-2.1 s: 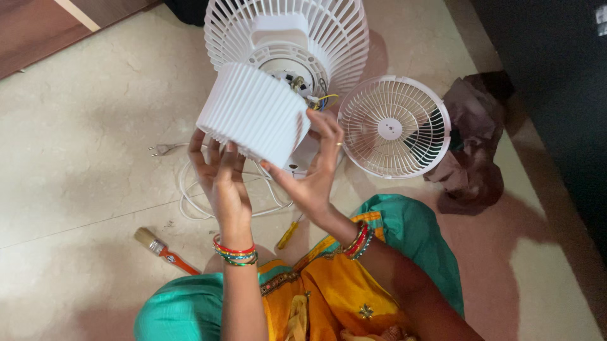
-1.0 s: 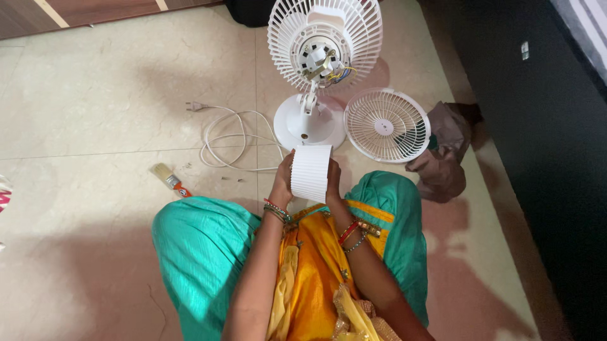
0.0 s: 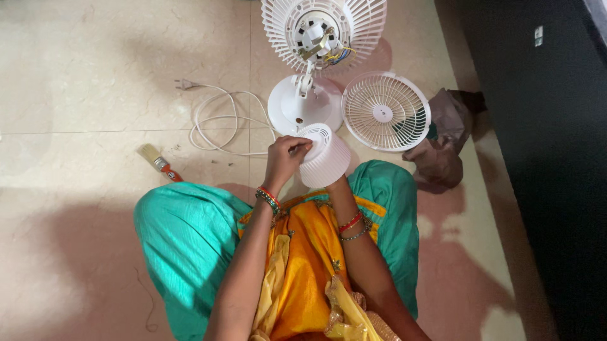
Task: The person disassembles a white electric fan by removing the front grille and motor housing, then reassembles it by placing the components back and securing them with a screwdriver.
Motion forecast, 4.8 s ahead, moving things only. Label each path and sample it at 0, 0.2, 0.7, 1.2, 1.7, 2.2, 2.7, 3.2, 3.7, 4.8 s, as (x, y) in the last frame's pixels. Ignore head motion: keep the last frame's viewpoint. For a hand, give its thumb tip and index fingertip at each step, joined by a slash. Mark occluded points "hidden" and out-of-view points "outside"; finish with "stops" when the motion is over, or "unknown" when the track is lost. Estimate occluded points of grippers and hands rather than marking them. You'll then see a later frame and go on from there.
white ribbed motor cover: (322, 155) (324, 153) (326, 153) (315, 141) (306, 140) (312, 139) (303, 138) (297, 145) (296, 150) (283, 148)
small dark screw: hidden (310, 144) (315, 144) (290, 144) (294, 119) (298, 93) (319, 45) (321, 53) (324, 53) hidden
left hand: (309, 145)/(309, 141) (307, 144)/(309, 137) (312, 147)/(315, 141) (300, 137)/(300, 132) (282, 138)/(278, 130) (296, 91)/(299, 89) (316, 52)/(315, 46) (318, 57)/(316, 52) (320, 57)/(316, 50) (320, 55)/(313, 64)
right hand: (321, 144)/(309, 144) (323, 143)/(310, 143) (326, 142)/(311, 141) (333, 145)/(316, 143) (331, 123)/(322, 124) (331, 115)/(322, 120) (318, 117)/(309, 123) (313, 123)/(304, 127) (307, 129)/(302, 133) (305, 131)/(296, 127)

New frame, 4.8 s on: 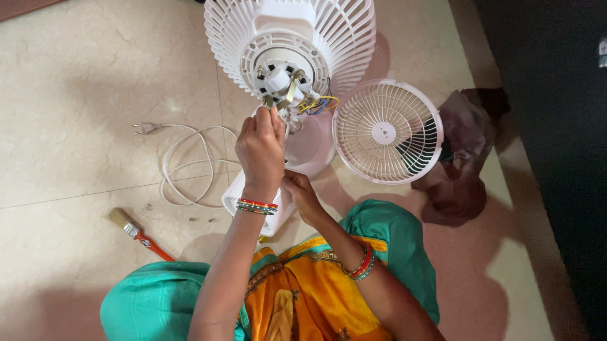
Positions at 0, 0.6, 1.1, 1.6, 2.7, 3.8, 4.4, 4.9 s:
white ribbed motor cover: (258, 202) (268, 189) (270, 187) (270, 185) stops
left hand: (277, 110)/(270, 122) (276, 114)/(275, 112) (277, 116)/(272, 121) (265, 111)/(277, 128) (278, 118)/(271, 123) (272, 110)/(271, 120) (277, 110)/(268, 112) (277, 120)/(275, 108)
right hand: (282, 178)/(271, 173) (289, 165)/(279, 166) (293, 162)/(284, 164) (293, 162)/(284, 162) stops

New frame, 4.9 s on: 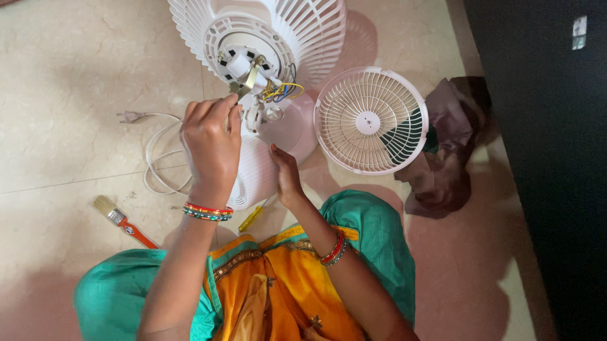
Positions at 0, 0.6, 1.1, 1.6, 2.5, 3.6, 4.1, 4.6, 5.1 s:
left hand: (238, 108)/(235, 95) (233, 93)/(220, 113) (242, 105)/(232, 102) (241, 100)/(232, 101) (244, 104)/(232, 104) (244, 96)/(231, 101) (242, 108)/(232, 106) (232, 111)/(223, 103) (242, 112)/(237, 110)

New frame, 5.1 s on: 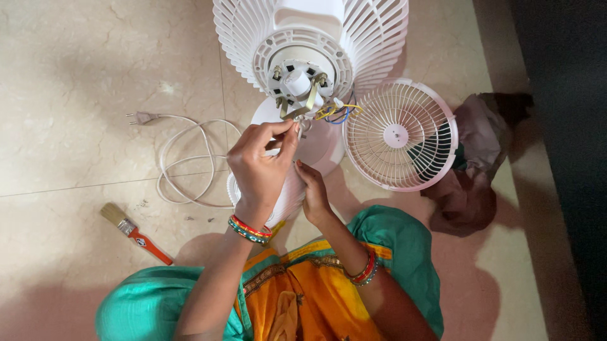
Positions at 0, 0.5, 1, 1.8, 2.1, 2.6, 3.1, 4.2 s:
white ribbed motor cover: (275, 190) (270, 191) (285, 197) (289, 194) (290, 192) (293, 189) (296, 185) (289, 133)
small dark screw: (297, 121) (271, 123) hidden hidden hidden hidden hidden (195, 209)
left hand: (295, 128)/(289, 125) (268, 125)/(266, 125) (194, 185)/(194, 183) (206, 210)/(200, 202) (208, 221)/(201, 206) (206, 212)/(203, 204) (216, 212)/(204, 206) (247, 178)/(241, 148)
right hand: (299, 164)/(288, 161) (297, 165)/(289, 165) (313, 162)/(304, 165) (320, 164)/(310, 161) (322, 162)/(311, 161) (329, 162)/(314, 161) (331, 160)/(315, 160) (348, 94)/(336, 96)

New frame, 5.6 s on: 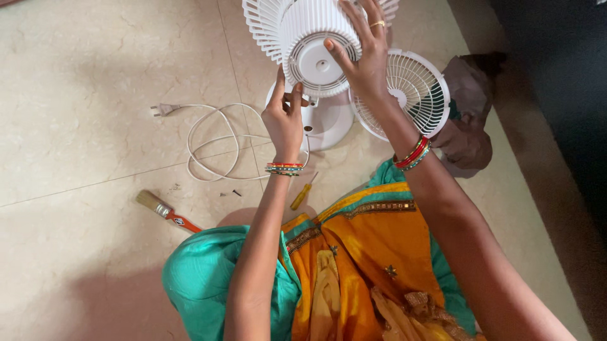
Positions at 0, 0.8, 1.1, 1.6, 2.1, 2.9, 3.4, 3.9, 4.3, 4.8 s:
white table fan body: (320, 33) (320, 33) (320, 33) (320, 33) (320, 33) (309, 27) (309, 29) (307, 35) stops
left hand: (297, 84)/(281, 63) (278, 104)/(282, 105) (290, 101)/(299, 96) (324, 86)/(320, 81) (321, 78)/(321, 70) (323, 77)/(323, 73) (325, 76)/(316, 72) (323, 79)/(321, 73) (315, 84)/(320, 73) (322, 79)/(318, 74)
right hand: (325, 43)/(345, 5) (323, 37)/(341, 1) (324, 37)/(341, 2) (325, 39)/(338, 10) (322, 42)/(338, 13) (321, 47)/(340, 12) (336, 45)/(346, 9) outside outside outside

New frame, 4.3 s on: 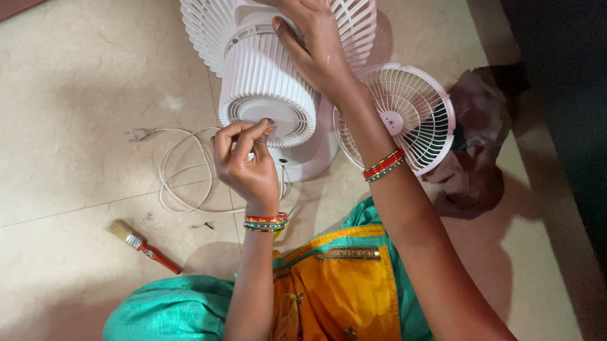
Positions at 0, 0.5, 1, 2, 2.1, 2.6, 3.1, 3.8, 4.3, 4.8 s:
right hand: (278, 22)/outside (276, 23)/(268, 1) (279, 23)/outside (276, 25)/(265, 0) (276, 25)/(266, 1) (280, 25)/outside (281, 25)/(269, 1) (289, 21)/(279, 9) outside/(280, 5) (298, 18)/(279, 3)

